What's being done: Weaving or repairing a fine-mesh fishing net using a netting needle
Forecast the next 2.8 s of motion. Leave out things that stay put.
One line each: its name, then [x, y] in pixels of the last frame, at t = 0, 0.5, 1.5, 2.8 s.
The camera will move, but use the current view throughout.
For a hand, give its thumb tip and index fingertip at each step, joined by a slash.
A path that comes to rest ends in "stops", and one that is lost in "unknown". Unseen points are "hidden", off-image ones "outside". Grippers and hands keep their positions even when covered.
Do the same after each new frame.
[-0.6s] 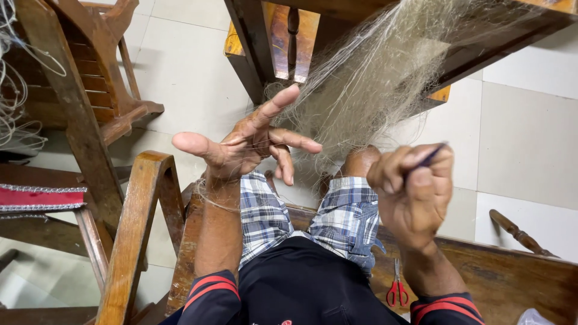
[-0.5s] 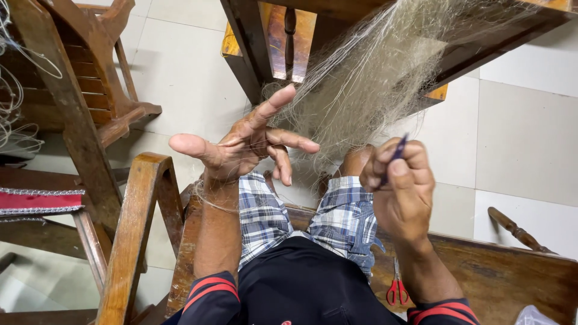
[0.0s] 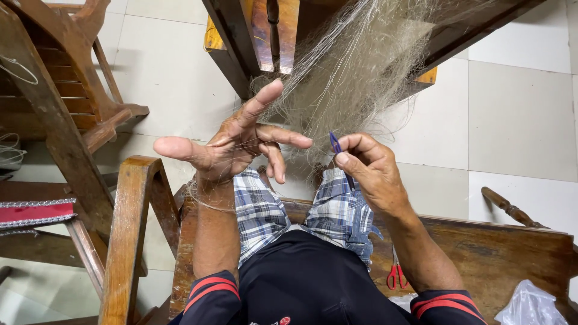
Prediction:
blue netting needle: [341, 158] [341, 141] [384, 166] [474, 220]
left hand: [172, 146]/[284, 81] [193, 149]/[279, 74] [161, 149]/[275, 85] [159, 147]/[273, 85]
right hand: [340, 156]/[337, 151] [338, 141]/[350, 107] [398, 168]/[392, 158] [519, 235]/[517, 216]

